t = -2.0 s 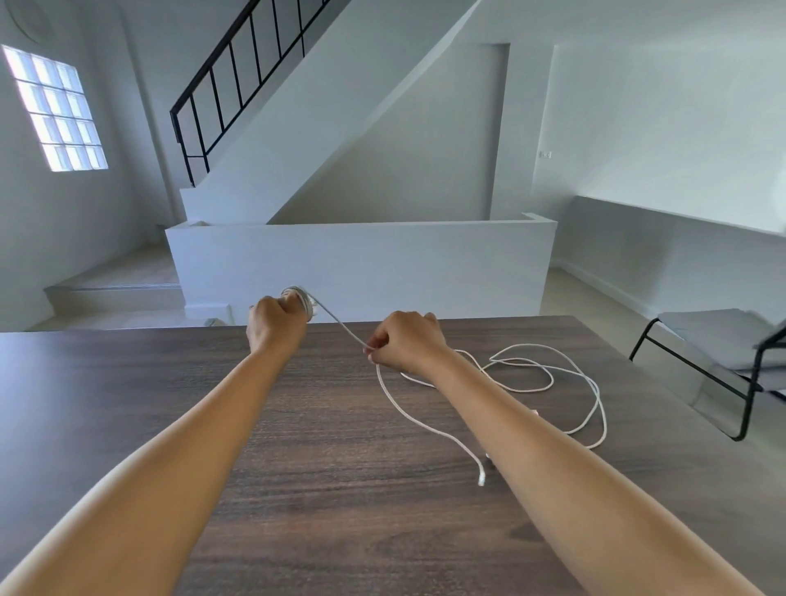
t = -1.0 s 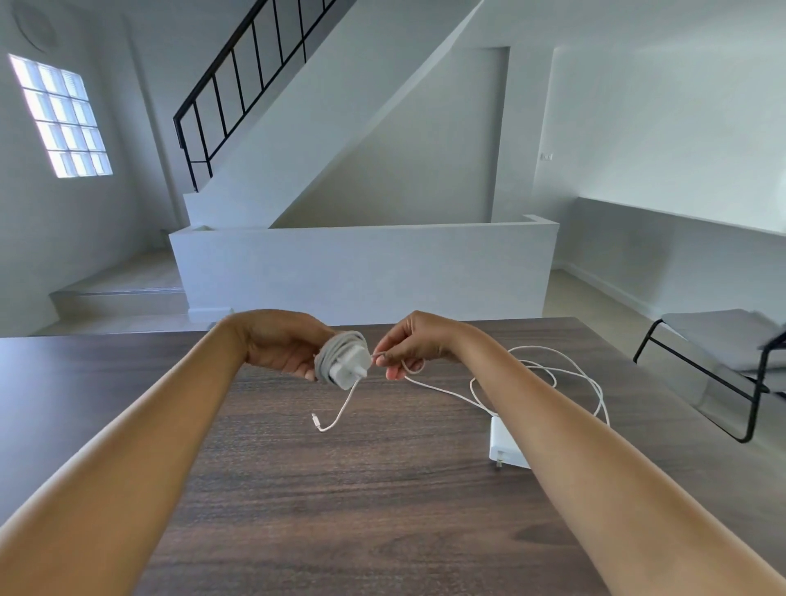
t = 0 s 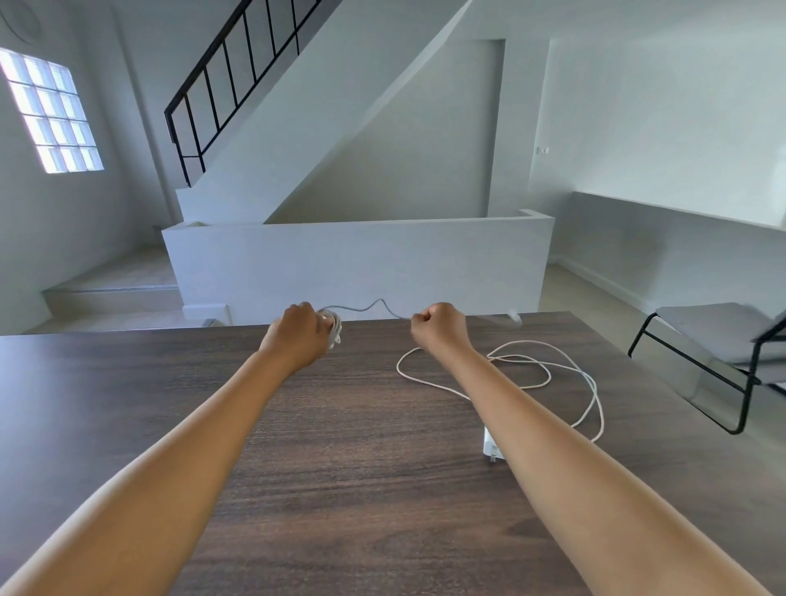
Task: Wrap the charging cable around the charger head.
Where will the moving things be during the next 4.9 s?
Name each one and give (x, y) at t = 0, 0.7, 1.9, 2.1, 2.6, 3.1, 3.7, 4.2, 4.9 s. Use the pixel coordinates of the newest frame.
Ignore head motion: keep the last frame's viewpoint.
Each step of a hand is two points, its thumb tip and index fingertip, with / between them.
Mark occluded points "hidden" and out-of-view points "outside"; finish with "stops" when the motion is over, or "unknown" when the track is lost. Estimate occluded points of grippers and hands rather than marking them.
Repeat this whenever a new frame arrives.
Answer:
small white charger with cable: (332, 328) (315, 300) (333, 329) (308, 318) (320, 310) (336, 390) (332, 372) (336, 335) (348, 337)
left hand: (325, 318)/(313, 338) (310, 286)/(314, 303) (322, 313)/(309, 340) (301, 300)/(304, 326) (310, 299)/(326, 309) (340, 371)/(342, 389) (339, 350)/(314, 374) (327, 321)/(311, 339) (345, 320)/(346, 342)
right hand: (418, 316)/(421, 335) (384, 366)/(388, 370) (365, 329)/(361, 343) (341, 332)/(338, 350) (343, 357)/(342, 373) (361, 359)/(363, 360) (357, 332)/(365, 346) (356, 325)/(360, 333) (368, 327)/(366, 324)

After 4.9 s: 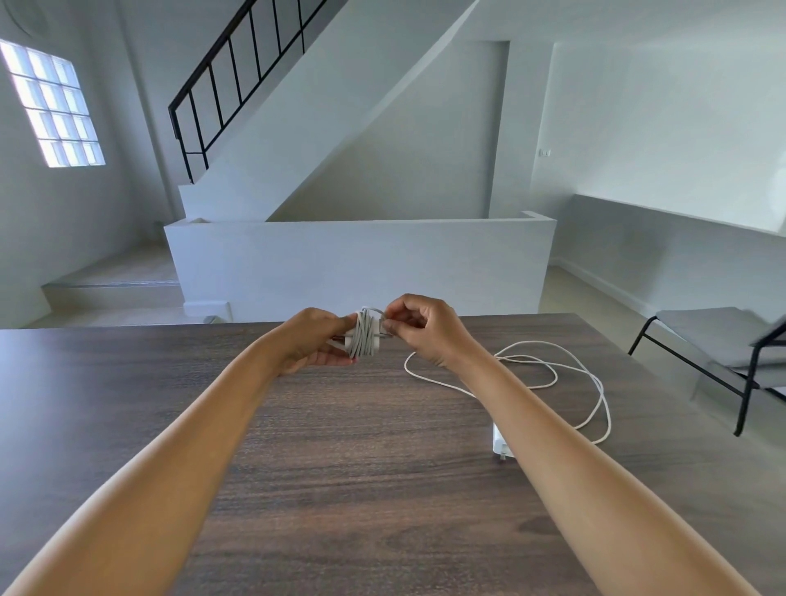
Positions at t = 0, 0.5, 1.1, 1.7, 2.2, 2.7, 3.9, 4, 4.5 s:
small white charger with cable: (364, 334) (375, 338) (374, 332) (375, 335) (377, 335) (370, 366) (343, 309) (352, 324) (353, 347)
left hand: (359, 317)/(360, 339) (370, 321)/(370, 339) (369, 315)/(364, 329) (369, 315)/(367, 328) (370, 321)/(371, 331) (376, 349)/(357, 364) (333, 298)/(351, 306) (345, 310)/(363, 322) (354, 324)/(338, 344)
right hand: (383, 325)/(382, 322) (394, 330)/(398, 340) (392, 325)/(393, 332) (385, 328)/(390, 332) (407, 316)/(404, 319) (403, 304)/(400, 304) (395, 355)/(394, 361) (401, 346)/(401, 351) (388, 322)/(389, 332)

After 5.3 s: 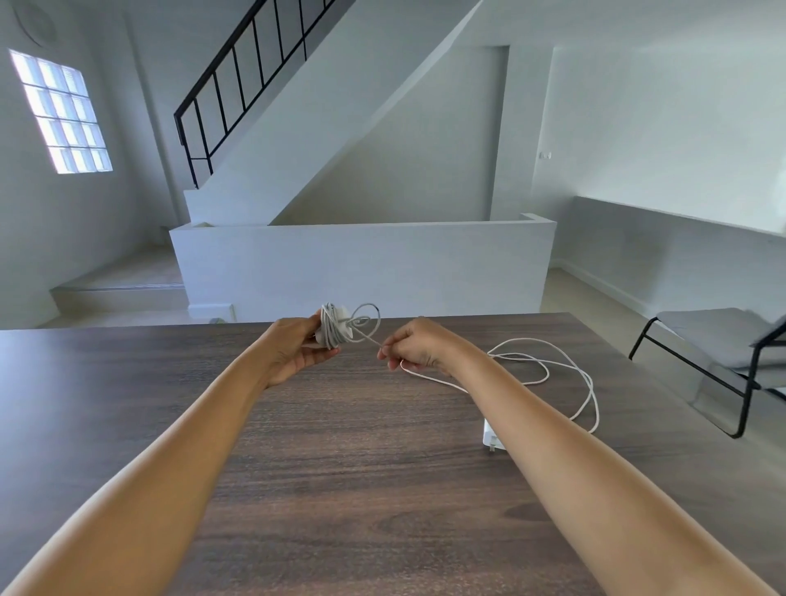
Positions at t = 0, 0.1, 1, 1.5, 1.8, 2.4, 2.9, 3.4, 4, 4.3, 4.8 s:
small white charger with cable: (335, 326) (337, 326) (327, 324) (333, 326) (340, 316) (341, 379) (327, 330) (326, 302) (355, 352) (350, 333) (350, 312)
left hand: (327, 311)/(342, 328) (328, 312)/(343, 328) (324, 309)/(329, 326) (328, 311)/(330, 327) (331, 302)/(341, 314) (350, 360)/(351, 374) (314, 315)/(300, 335) (321, 284)/(327, 300) (362, 331)/(359, 343) (352, 312)/(333, 328) (346, 293)/(345, 313)
right hand: (383, 349)/(379, 359) (385, 354)/(382, 362) (380, 338)/(377, 338) (368, 327)/(355, 359) (353, 376)/(358, 391) (401, 340)/(404, 345) (367, 321)/(373, 341) (330, 349)/(324, 378) (380, 316)/(384, 331) (379, 292)/(372, 311) (368, 308)/(365, 306)

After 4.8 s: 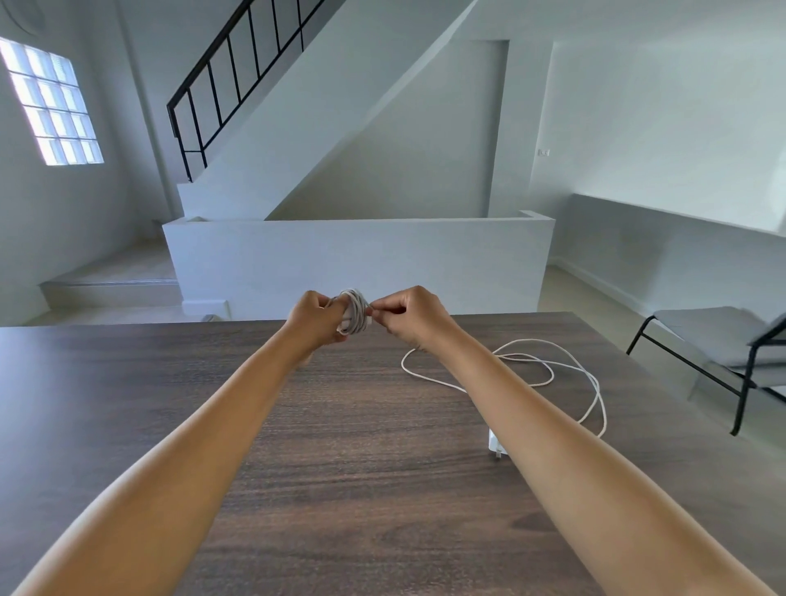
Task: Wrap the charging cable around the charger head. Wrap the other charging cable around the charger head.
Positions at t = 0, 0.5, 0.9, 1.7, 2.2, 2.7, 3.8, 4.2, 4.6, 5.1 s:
small white charger with cable: (352, 312) (354, 318) (351, 323) (349, 326) (353, 335) (361, 341) (365, 355) (352, 392) (357, 402) (359, 395)
left hand: (348, 292)/(347, 314) (351, 305)/(352, 318) (351, 313)/(352, 332) (349, 315)/(349, 340) (354, 319)/(352, 339) (363, 326)/(360, 345) (362, 346)/(363, 356) (348, 378)/(345, 384) (344, 384)/(342, 390) (482, 404)/(464, 395)
right hand: (371, 309)/(368, 306) (375, 307)/(373, 311) (372, 304)/(371, 307) (368, 319)/(376, 319) (375, 318)/(380, 325) (379, 335)/(382, 332) (411, 362)/(409, 359) (416, 428)/(420, 405) (414, 429)/(418, 408) (542, 426)/(541, 410)

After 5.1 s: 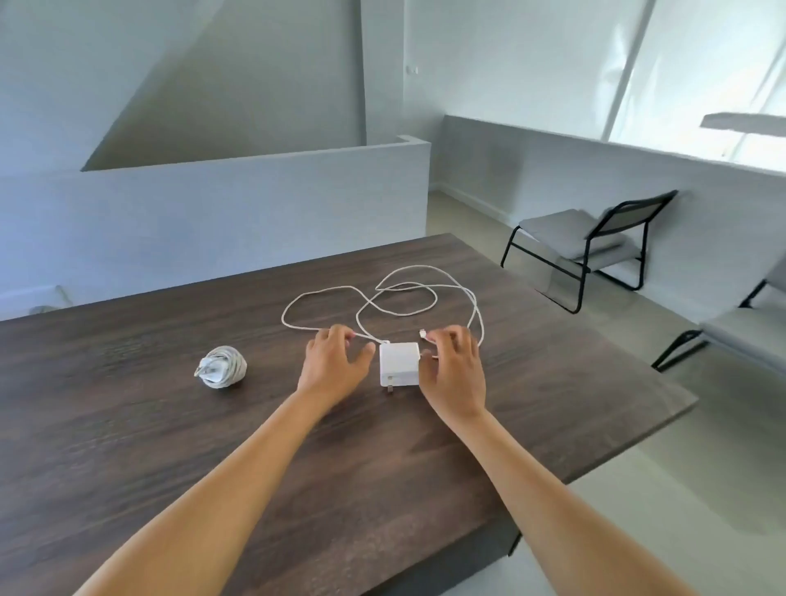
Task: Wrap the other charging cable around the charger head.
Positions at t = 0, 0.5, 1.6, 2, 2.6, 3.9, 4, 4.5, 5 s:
large square white charger with cable: (399, 364) (403, 363) (269, 383) (194, 361) (185, 260) (196, 266) (198, 259) (238, 303) (240, 292)
left hand: (370, 344)/(352, 338) (414, 357)/(384, 358) (282, 379)/(293, 362) (205, 359)/(205, 336) (189, 258)/(184, 267) (201, 262)/(202, 273) (202, 254)/(201, 267) (237, 281)/(254, 298) (248, 278)/(237, 289)
right hand: (428, 351)/(427, 335) (445, 359)/(449, 339) (334, 344)/(302, 293) (277, 295)/(287, 300) (253, 307)/(243, 325) (243, 295)/(231, 317) (244, 310)/(231, 331) (286, 286)/(320, 306) (276, 264)/(318, 290)

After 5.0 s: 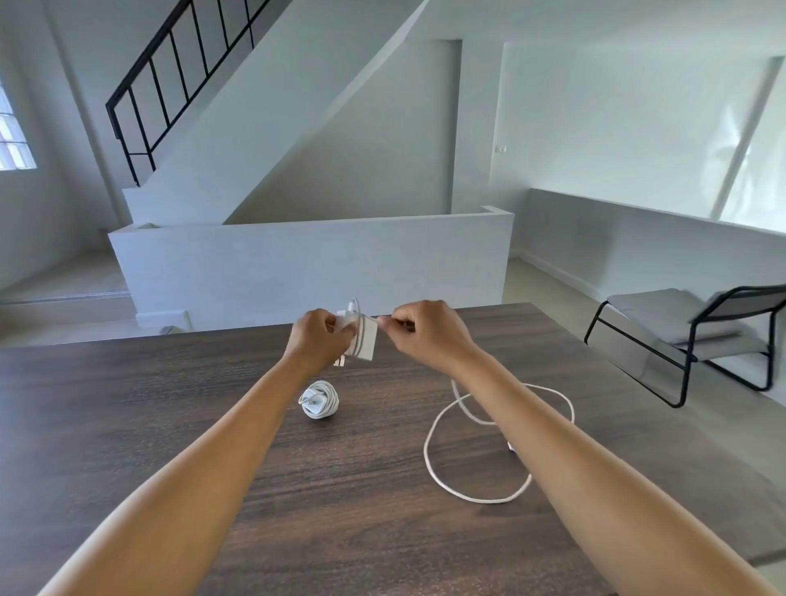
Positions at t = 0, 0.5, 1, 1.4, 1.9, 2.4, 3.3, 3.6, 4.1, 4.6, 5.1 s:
large square white charger with cable: (357, 337) (364, 295) (371, 367) (351, 322) (369, 306) (363, 350) (368, 305) (386, 348) (404, 299) (381, 273) (386, 279)
left hand: (353, 325)/(342, 334) (353, 291)/(359, 301) (372, 349)/(367, 359) (339, 313)/(338, 333) (354, 302)/(365, 313) (359, 334)/(340, 345) (358, 293)/(372, 304) (385, 329)/(379, 341) (394, 283)/(383, 302) (368, 271)/(374, 278) (370, 273)/(382, 279)
right hand: (380, 317)/(412, 343) (391, 356)/(383, 382) (399, 318)/(432, 331) (379, 348)/(382, 375) (390, 347)/(398, 380) (404, 315)/(439, 331) (398, 334)/(400, 353) (415, 323)/(438, 332) (456, 320)/(446, 335) (404, 346)/(407, 360) (430, 348)/(426, 353)

